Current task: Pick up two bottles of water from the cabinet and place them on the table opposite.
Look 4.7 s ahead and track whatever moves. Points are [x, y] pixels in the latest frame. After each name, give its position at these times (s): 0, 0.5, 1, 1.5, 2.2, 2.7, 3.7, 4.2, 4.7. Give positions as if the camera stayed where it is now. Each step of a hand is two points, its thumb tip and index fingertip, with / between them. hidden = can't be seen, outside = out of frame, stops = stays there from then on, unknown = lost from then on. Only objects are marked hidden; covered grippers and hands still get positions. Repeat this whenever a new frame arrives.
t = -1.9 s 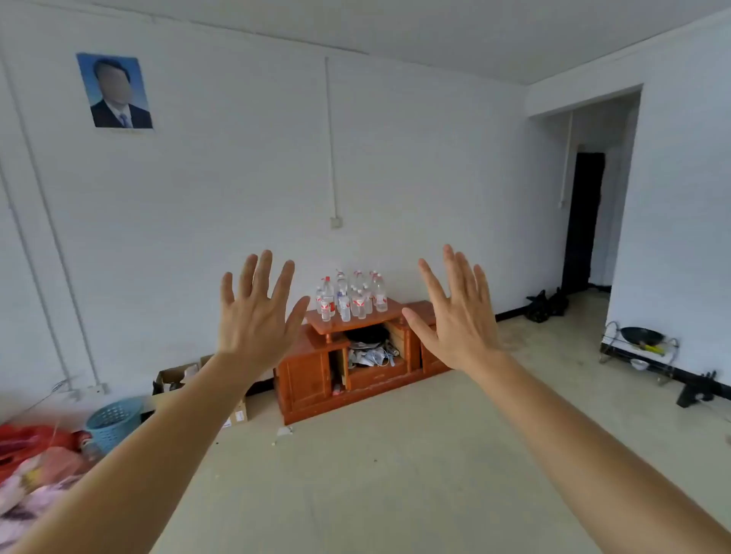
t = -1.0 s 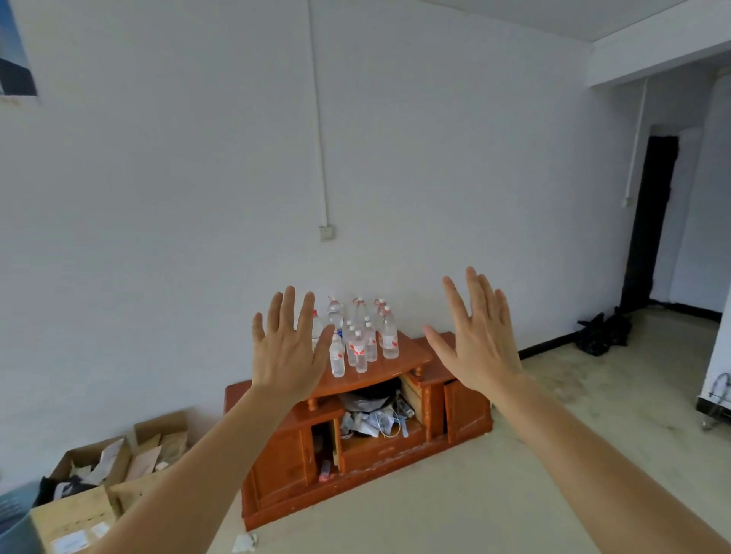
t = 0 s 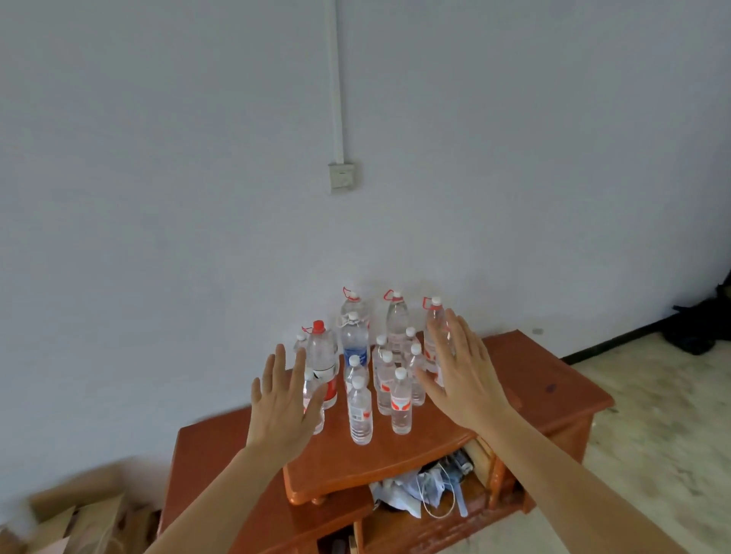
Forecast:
small clear water bottle with white cap: [360, 411] [360, 411] [357, 413] [357, 426] outside hidden hidden hidden hidden
small clear water bottle with white cap: [401, 402] [401, 402] [403, 399] [407, 428] outside hidden hidden hidden hidden
left hand: [321, 383]/[298, 346] [367, 392]/[338, 371] [373, 419]/[349, 411] [364, 442]/[348, 425] outside/[675, 513] unknown
right hand: [415, 361]/[435, 310] [393, 386]/[419, 362] [390, 407]/[414, 393] [390, 437]/[416, 419] unknown

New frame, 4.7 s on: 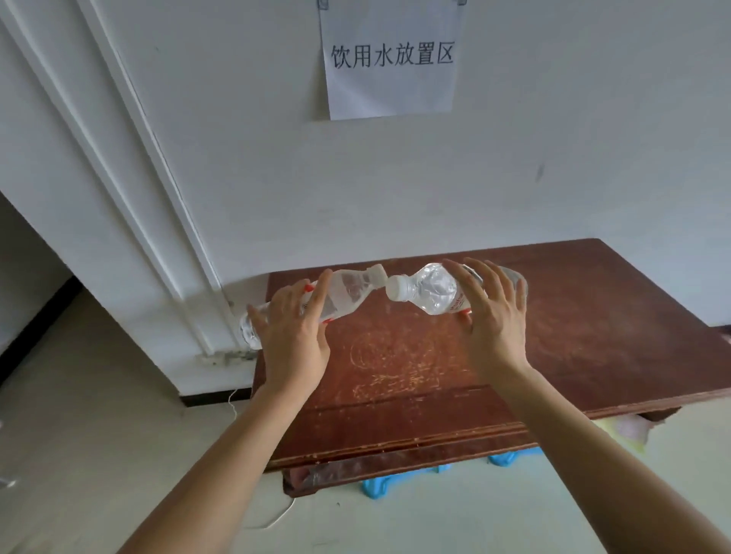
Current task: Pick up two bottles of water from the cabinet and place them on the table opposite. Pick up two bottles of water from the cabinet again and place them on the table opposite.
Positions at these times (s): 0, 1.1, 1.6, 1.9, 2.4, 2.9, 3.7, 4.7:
small clear water bottle with white cap: [314, 304] [335, 248] [330, 252] stops
small clear water bottle with white cap: [455, 288] [367, 247] stops
left hand: [318, 329]/[321, 271] [340, 254]/[325, 242] [317, 235]/[309, 223] [279, 179]/[259, 165] unknown
right hand: [462, 314]/[450, 261] [364, 256]/[373, 237] [375, 243]/[378, 218] [356, 175]/[358, 155] [0, 464]/outside unknown

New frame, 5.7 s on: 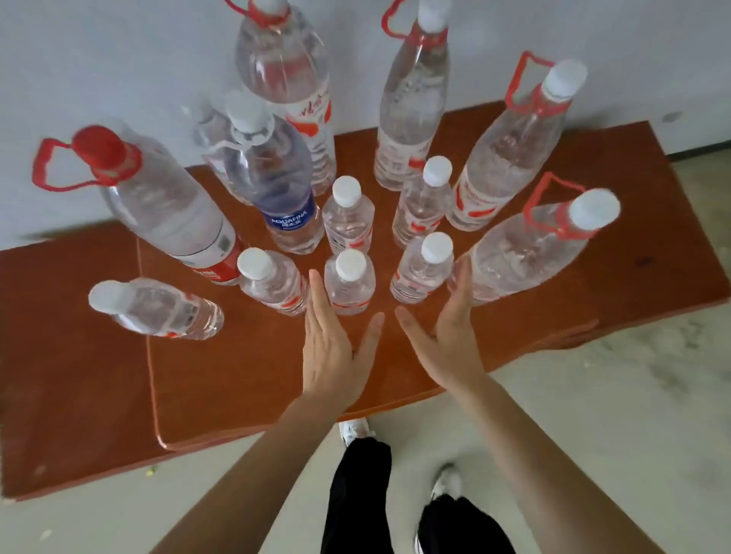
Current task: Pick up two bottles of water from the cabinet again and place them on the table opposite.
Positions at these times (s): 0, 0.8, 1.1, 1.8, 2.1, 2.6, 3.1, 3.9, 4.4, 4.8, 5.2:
small clear water bottle with white cap: [349, 281] [370, 355] [472, 380] outside hidden hidden hidden hidden hidden hidden hidden
small clear water bottle with white cap: [421, 268] [440, 340] [578, 381] hidden hidden hidden hidden hidden hidden hidden hidden
left hand: [380, 312]/[316, 266] [392, 374]/[358, 337] [491, 412]/[463, 355] outside unknown
right hand: [398, 305]/[464, 253] [421, 362]/[450, 319] [553, 410]/[602, 358] unknown

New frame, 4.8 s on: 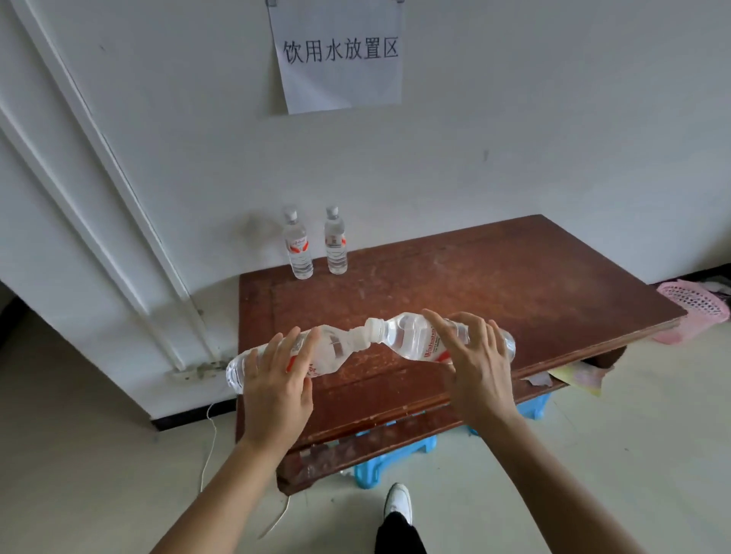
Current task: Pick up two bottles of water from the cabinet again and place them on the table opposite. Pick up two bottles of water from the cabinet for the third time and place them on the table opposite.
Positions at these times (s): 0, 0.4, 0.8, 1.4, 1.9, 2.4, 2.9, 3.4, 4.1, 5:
small clear water bottle with white cap: [297, 356] [296, 280] [300, 267] stops
small clear water bottle with white cap: [440, 339] [364, 258] [346, 254] [330, 257] [324, 258] stops
left hand: [301, 382]/[313, 329] [297, 290]/[289, 248] [307, 265]/[290, 242] [303, 259]/[286, 234] [119, 252]/[75, 239] unknown
right hand: [446, 363]/[432, 308] [368, 270]/[368, 229] [331, 253]/[349, 233] [326, 256]/[338, 230] [191, 233]/[188, 206] unknown

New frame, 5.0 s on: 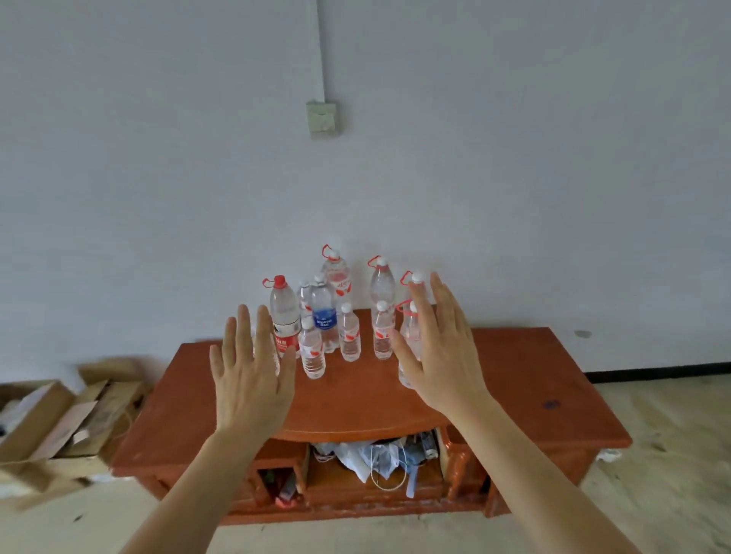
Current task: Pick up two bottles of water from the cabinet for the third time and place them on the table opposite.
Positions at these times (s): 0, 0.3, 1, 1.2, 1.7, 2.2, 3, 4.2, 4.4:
small clear water bottle with white cap: [265, 348] [265, 348] [260, 351] [269, 351] [317, 266] [408, 283] hidden hidden hidden
small clear water bottle with white cap: [312, 348] [312, 348] [311, 346] [313, 339] [370, 265] [464, 340] hidden hidden hidden
left hand: [290, 346]/[261, 309] [264, 303]/[242, 281] [276, 347]/[251, 341] [282, 349]/[260, 339] [326, 271]/[308, 246] [395, 291]/[404, 257] unknown
right hand: [392, 327]/[413, 277] [328, 280]/[342, 253] [297, 348]/[319, 324] [302, 343]/[314, 320] [357, 265]/[390, 244] [436, 339]/[473, 316] unknown

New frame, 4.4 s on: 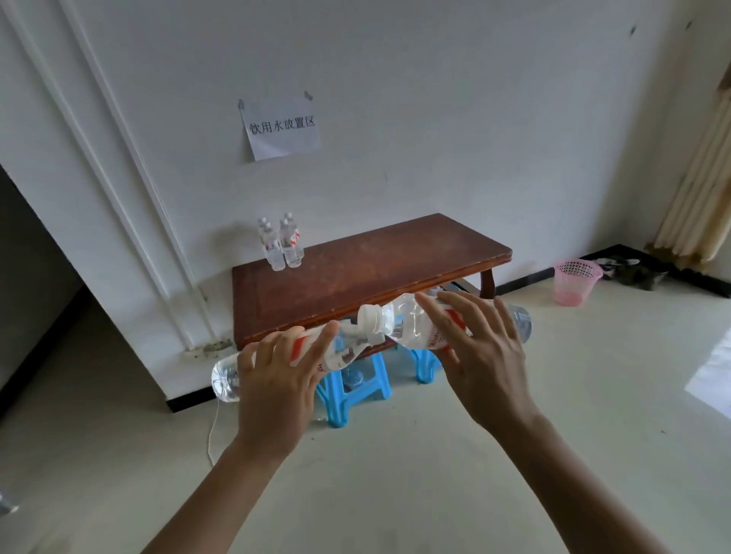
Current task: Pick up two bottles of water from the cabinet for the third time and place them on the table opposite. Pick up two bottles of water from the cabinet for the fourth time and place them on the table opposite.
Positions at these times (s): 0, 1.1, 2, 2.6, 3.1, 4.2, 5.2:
small clear water bottle with white cap: [297, 359] [283, 230] [278, 254] [279, 254] hidden hidden hidden
small clear water bottle with white cap: [445, 323] [326, 212] [307, 243] [308, 241] hidden hidden hidden
left hand: [315, 368]/[324, 321] [292, 233]/[275, 221] [284, 252]/[269, 248] [273, 303]/[268, 320] [168, 388]/[135, 409] unknown
right hand: [433, 350]/[428, 289] [325, 220]/[326, 198] [306, 246]/[310, 235] [287, 295]/[284, 296] [182, 349]/[157, 354] unknown

